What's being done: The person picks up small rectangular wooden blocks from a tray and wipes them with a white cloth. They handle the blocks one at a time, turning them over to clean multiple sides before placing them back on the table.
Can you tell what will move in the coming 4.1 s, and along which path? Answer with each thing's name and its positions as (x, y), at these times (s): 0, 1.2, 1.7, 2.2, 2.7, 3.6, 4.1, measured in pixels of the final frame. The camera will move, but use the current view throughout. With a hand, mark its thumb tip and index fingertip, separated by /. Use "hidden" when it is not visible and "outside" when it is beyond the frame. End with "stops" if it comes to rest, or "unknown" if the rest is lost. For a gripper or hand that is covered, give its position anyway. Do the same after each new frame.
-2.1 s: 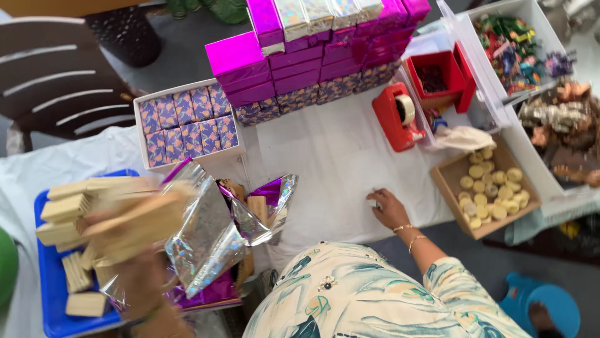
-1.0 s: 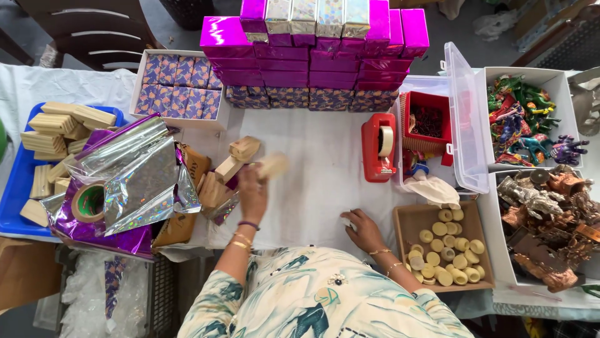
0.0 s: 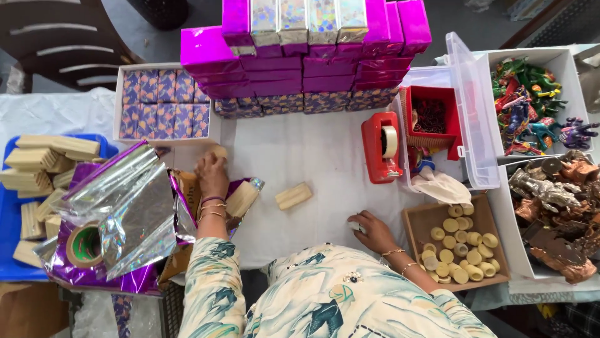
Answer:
pale wooden block: (293, 196) (293, 196) (293, 196) (293, 196) (293, 196) (313, 185) (305, 190)
pale wooden block: (217, 153) (216, 155) (203, 161) stops
pale wooden block: (242, 199) (242, 199) (241, 198) (209, 157) (199, 156) stops
small white cloth: (355, 225) (354, 229) (352, 229) (353, 228) (353, 230) (300, 193) (315, 178)
left hand: (219, 166)/(222, 160) (230, 161)/(239, 154) (243, 213)/(235, 200) (202, 157)/(204, 150) (223, 161)/(213, 147) (304, 203)/(298, 184) (305, 202)/(298, 185)
right hand: (356, 232)/(350, 220) (354, 236)/(349, 225) (351, 235)/(348, 225) (352, 235)/(348, 224) (351, 237)/(347, 225) (309, 199)/(301, 192) (317, 182)/(314, 176)

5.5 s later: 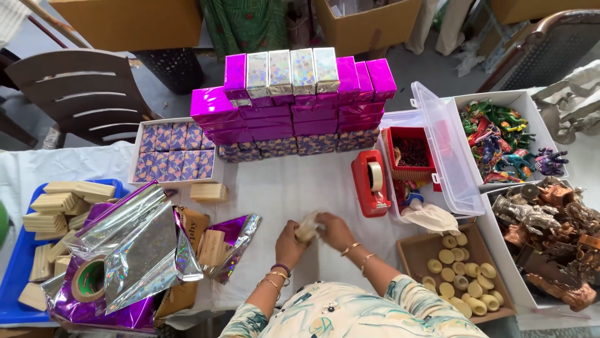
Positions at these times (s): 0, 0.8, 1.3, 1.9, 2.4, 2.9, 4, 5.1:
pale wooden block: (307, 228) (311, 231) (320, 219) (315, 232) (314, 229) (320, 222) (314, 228) (317, 222)
small white cloth: (316, 225) (311, 229) (306, 234) (324, 215) (324, 210) (307, 232) (327, 208) (310, 233)
left hand: (310, 240)/(298, 226) (314, 244)/(306, 228) (313, 243)/(305, 234) (316, 246)/(309, 231) (316, 243)/(308, 229) (315, 244)/(306, 234) (318, 243)/(310, 229) (316, 247)/(307, 242)
right hand: (317, 232)/(313, 222) (318, 228)/(314, 218) (311, 235)/(304, 226) (323, 219)/(320, 211) (320, 221)/(315, 210) (312, 239)/(305, 228) (322, 216)/(318, 206) (315, 237)/(306, 228)

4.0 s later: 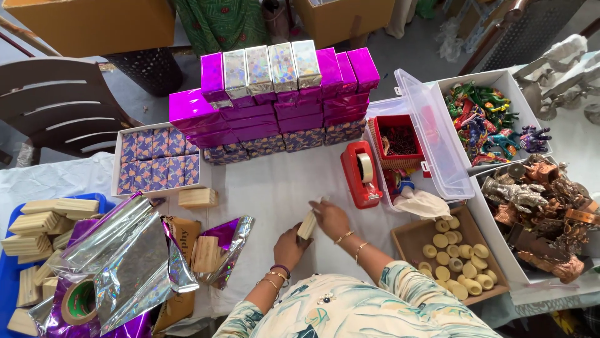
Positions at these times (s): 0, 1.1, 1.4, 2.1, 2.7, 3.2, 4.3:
small white cloth: (319, 204) (303, 230) (308, 220) (315, 208) (308, 215) (321, 218) (307, 215)
left hand: (312, 240)/(303, 226) (311, 243)/(301, 239) (311, 243)/(300, 240) (312, 242)/(303, 235) (310, 243)/(301, 236) (316, 236)/(302, 231) (312, 229)/(305, 220)
right hand: (315, 212)/(310, 202) (309, 234)/(299, 225) (308, 229)/(299, 221) (314, 210)/(308, 201) (311, 227)/(301, 216) (319, 208)/(317, 203) (313, 215)/(305, 203)

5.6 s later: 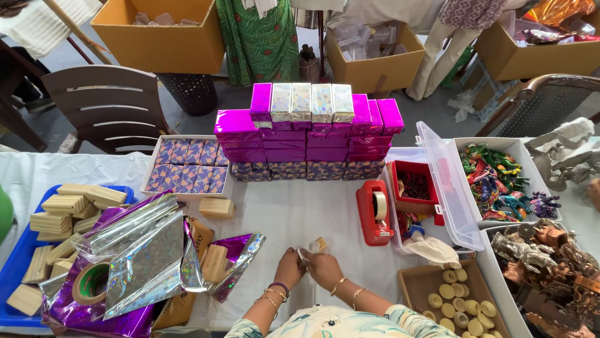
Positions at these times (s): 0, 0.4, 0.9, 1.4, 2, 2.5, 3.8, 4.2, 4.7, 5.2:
pale wooden block: (318, 247) (317, 247) (318, 248) (305, 260) (307, 255) (308, 251) (303, 258) (309, 256) (307, 258) (305, 251)
small white cloth: (302, 253) (300, 254) (300, 257) (315, 247) (323, 240) (322, 245) (293, 263) (298, 259) (303, 263) (294, 262)
left hand: (307, 267)/(302, 259) (305, 267)/(299, 258) (306, 270)/(300, 261) (304, 270)/(299, 262) (308, 268)/(303, 257) (310, 266)/(303, 249) (296, 273)/(291, 260) (303, 277)/(296, 269) (306, 274)/(300, 253) (300, 277)/(294, 268)
right hand: (311, 259)/(301, 247) (309, 260)/(301, 248) (305, 263)/(301, 249) (311, 260)/(304, 246) (319, 250)/(315, 236) (324, 234)/(320, 238) (298, 268)/(292, 256) (301, 271)/(294, 254) (312, 268)/(305, 254) (301, 271)/(291, 258)

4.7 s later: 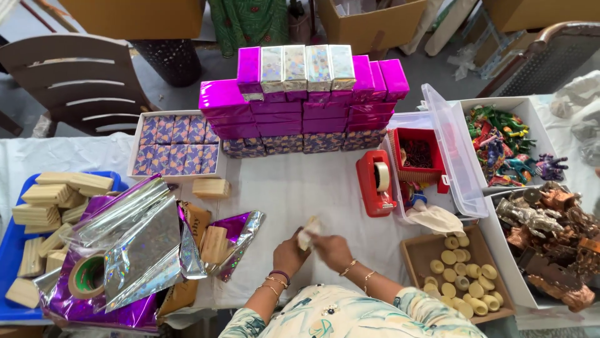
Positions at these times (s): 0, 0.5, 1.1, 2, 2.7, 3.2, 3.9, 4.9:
pale wooden block: (308, 232) (306, 225) (302, 237) (302, 237) (306, 236) (305, 204) (292, 243) (300, 230)
small white cloth: (306, 238) (296, 238) (305, 219) (309, 217) (316, 224) (311, 223) (294, 225) (299, 188)
left hand: (309, 248)/(301, 228) (303, 250)/(296, 242) (308, 250)/(299, 233) (308, 249)/(300, 231) (311, 247)/(304, 231) (303, 222)/(316, 217) (277, 227)/(299, 215) (286, 214)/(302, 198)
right hand: (315, 242)/(307, 229) (304, 246)/(293, 234) (310, 228)/(300, 217) (309, 227)/(300, 215) (316, 220)/(315, 211) (316, 229)/(315, 221) (295, 242)/(284, 221) (300, 193)/(302, 165)

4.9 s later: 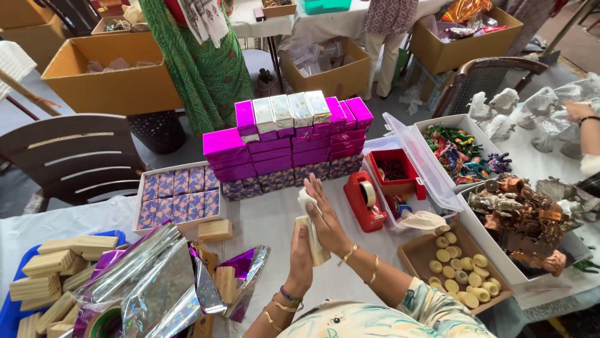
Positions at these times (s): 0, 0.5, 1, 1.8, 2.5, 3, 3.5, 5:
pale wooden block: (312, 242) (300, 247) (284, 247) (270, 227) (299, 236) (293, 234) (286, 232) (265, 225)
small white cloth: (307, 202) (305, 230) (290, 235) (283, 236) (293, 202) (300, 225) (291, 224) (282, 234)
left hand: (299, 228)/(309, 215) (290, 233)/(302, 224) (275, 236)/(287, 224) (266, 225)/(281, 213) (292, 226)/(302, 216) (288, 228)/(293, 213) (284, 228)/(289, 213) (265, 222)/(277, 211)
right hand: (309, 205)/(306, 182) (305, 235)/(308, 207) (292, 243)/(289, 217) (291, 247)/(284, 222) (304, 206)/(304, 181) (299, 214)/(289, 193) (300, 223)/(293, 198) (290, 236)/(284, 212)

